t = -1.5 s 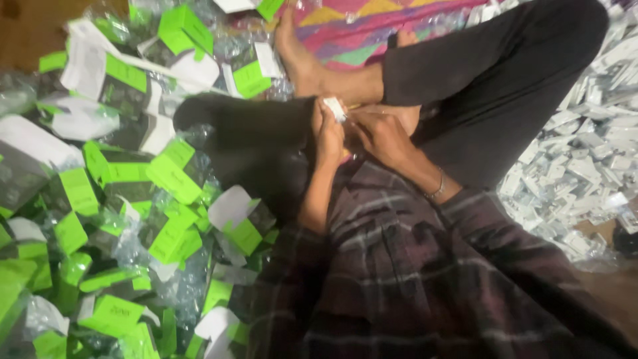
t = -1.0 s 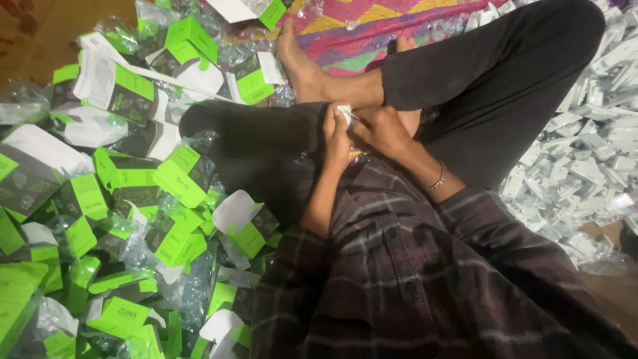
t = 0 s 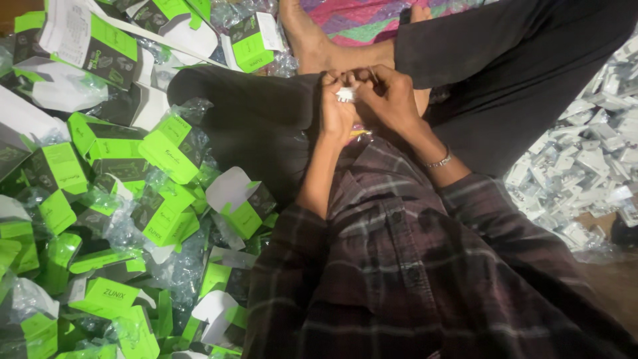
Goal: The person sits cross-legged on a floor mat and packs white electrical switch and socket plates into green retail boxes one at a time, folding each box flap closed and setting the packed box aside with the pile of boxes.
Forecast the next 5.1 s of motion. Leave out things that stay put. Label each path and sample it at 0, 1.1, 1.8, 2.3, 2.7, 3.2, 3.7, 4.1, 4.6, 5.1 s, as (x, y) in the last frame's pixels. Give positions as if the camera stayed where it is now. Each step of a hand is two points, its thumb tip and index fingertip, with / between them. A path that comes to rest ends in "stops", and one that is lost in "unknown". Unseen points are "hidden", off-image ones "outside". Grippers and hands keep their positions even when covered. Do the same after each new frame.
small screwdriver: (363, 82) (378, 71) (373, 80) (382, 72) (371, 76) (391, 79) (379, 77) (370, 75) (357, 97) hidden
white electrical switch: (346, 95) (362, 87) (356, 106) (354, 101) (348, 97) (323, 92) (332, 95) (352, 100) (344, 89) hidden
clear plastic wrapper: hidden hidden hidden hidden hidden (351, 76) (351, 87) (345, 88) (338, 88) (331, 89)
left hand: (339, 79)/(338, 69) (351, 81)/(363, 75) (360, 88)/(347, 86) (358, 83)/(358, 75) (358, 86)/(357, 78) (335, 83)/(332, 74) (340, 83)/(336, 75) (347, 84)/(343, 76) (328, 75)/(334, 69) (318, 73)/(326, 75)
right hand: (357, 86)/(367, 81) (376, 62)/(376, 70) (360, 86)/(354, 87) (360, 79)/(363, 78) (361, 86)/(364, 84) (378, 80)/(372, 72) unknown

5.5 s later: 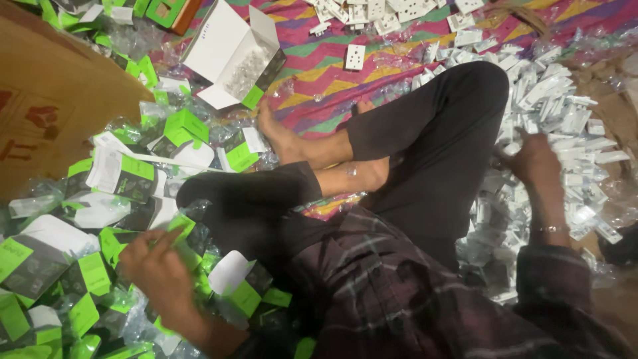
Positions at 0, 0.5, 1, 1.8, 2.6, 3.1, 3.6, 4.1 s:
small screwdriver: hidden hidden (383, 162) hidden (337, 175) (338, 176) (339, 166) (338, 164)
white electrical switch: hidden hidden (345, 165) (321, 168) stops
left hand: (171, 243)/(180, 231) (160, 277)/(159, 262) (332, 165)/(339, 156) (322, 168)/(325, 162) (321, 167)/(329, 160) (329, 169)/(332, 163) (326, 168)/(326, 158) (322, 168)/(320, 159)
right hand: (496, 149)/(519, 126) (490, 162)/(493, 157) (394, 170)/(390, 161) (340, 187)/(322, 168) (329, 180)/(333, 177) (334, 181)/(334, 175) (337, 173)/(343, 176) (332, 170)/(340, 174)

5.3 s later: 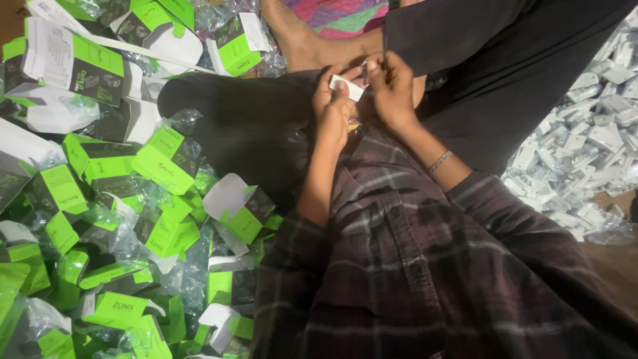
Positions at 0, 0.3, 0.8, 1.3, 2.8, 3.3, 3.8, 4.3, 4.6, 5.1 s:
small screwdriver: (385, 62) (365, 84) (367, 78) hidden (372, 83) hidden hidden hidden hidden hidden
white electrical switch: (347, 88) (337, 82) (348, 87) (366, 101) (329, 84) (336, 86) (327, 83) (362, 106) hidden hidden
clear plastic wrapper: hidden hidden hidden (374, 67) (344, 78) (358, 84) (334, 71) (357, 84) outside hidden
left hand: (343, 80)/(342, 66) (333, 76)/(335, 64) (339, 77)/(344, 65) (369, 107)/(371, 83) (345, 81)/(342, 78) (352, 87)/(347, 85) (333, 76)/(332, 62) (300, 76)/(332, 61) (301, 77)/(334, 62) (312, 79)/(334, 66)
right hand: (368, 63)/(365, 65) (349, 87)/(349, 80) (360, 83)/(361, 80) (384, 53)/(384, 58) (356, 86)/(357, 78) outside (336, 101)/(334, 67) (373, 113)/(361, 96) outside/(394, 8) (277, 200)/(277, 197)

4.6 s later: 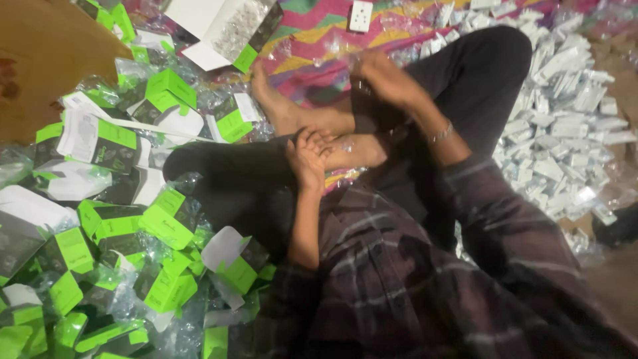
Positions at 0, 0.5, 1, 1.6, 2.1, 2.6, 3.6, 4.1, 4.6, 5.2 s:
small screwdriver: hidden hidden hidden hidden (332, 138) (330, 140) (336, 148) (338, 148) (338, 141) (348, 132)
white electrical switch: hidden hidden hidden (539, 114) (315, 150) (323, 144) (330, 150) (330, 154) (330, 142) (334, 143)
left hand: (288, 139)/(314, 126) (297, 141)/(315, 129) (315, 137)/(321, 129) (321, 138)/(325, 130) (299, 137)/(316, 139) (306, 133)/(320, 130) (313, 142)/(335, 139) (315, 143)/(336, 142) (337, 141)/(333, 141) (330, 142)/(326, 131)
right hand: (360, 72)/(357, 83) (270, 246)/(271, 244) (519, 116)/(525, 111) (515, 126)/(522, 107) (349, 153)/(339, 136) (339, 164)/(322, 146) (336, 155)/(336, 146) (338, 155)/(340, 148) (338, 149)/(343, 142) (349, 136)/(349, 130)

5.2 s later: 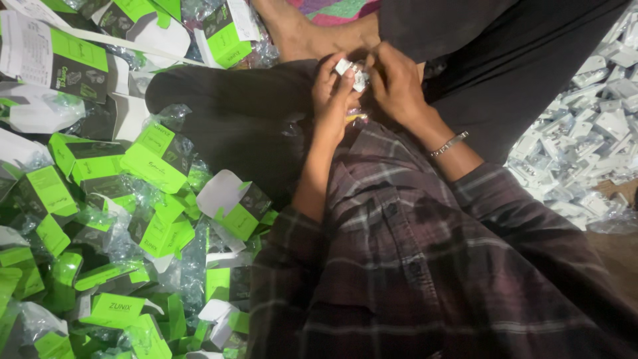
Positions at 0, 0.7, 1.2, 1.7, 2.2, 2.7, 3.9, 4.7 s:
small screwdriver: (371, 62) (350, 36) (332, 13) (362, 50) (354, 60) (366, 40) (401, 3) (621, 50)
white electrical switch: (351, 74) (345, 68) (341, 65) (339, 72) (333, 72) (340, 68) hidden hidden
left hand: (346, 73)/(343, 57) (352, 71)/(343, 57) (346, 71)/(344, 54) (331, 67)/(333, 52) (331, 68)/(324, 50) (328, 67)/(332, 52) outside (218, 125)/(215, 115)
right hand: (371, 66)/(371, 58) (385, 85)/(392, 78) (322, 33)/(333, 11) (353, 61)/(356, 66) (350, 76)/(356, 73) (353, 62)/(359, 58) (386, 21)/(391, 25) (588, 56)/(611, 43)

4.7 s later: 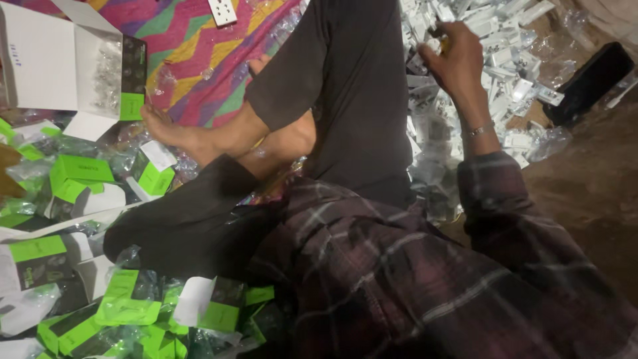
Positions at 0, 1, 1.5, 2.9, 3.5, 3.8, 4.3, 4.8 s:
small screwdriver: (439, 30) (308, 106) (259, 169) hidden (271, 164) (273, 157) (264, 156) (271, 132)
white electrical switch: hidden (260, 176) (261, 175) (247, 172) (267, 164) (265, 163) (257, 167) (253, 141)
left hand: (137, 262)/(135, 254) (232, 167)/(242, 159) (218, 170)/(249, 165) (223, 163)/(240, 163) (248, 150)/(262, 152) (239, 149)/(256, 158) (224, 155)/(248, 159) (254, 145)/(247, 138)
right hand: (421, 45)/(429, 29) (322, 108)/(316, 89) (274, 180)/(250, 172) (281, 182)/(256, 172) (273, 170)/(271, 164) (268, 162)/(269, 157) (264, 171)/(268, 168) (268, 140)/(273, 141)

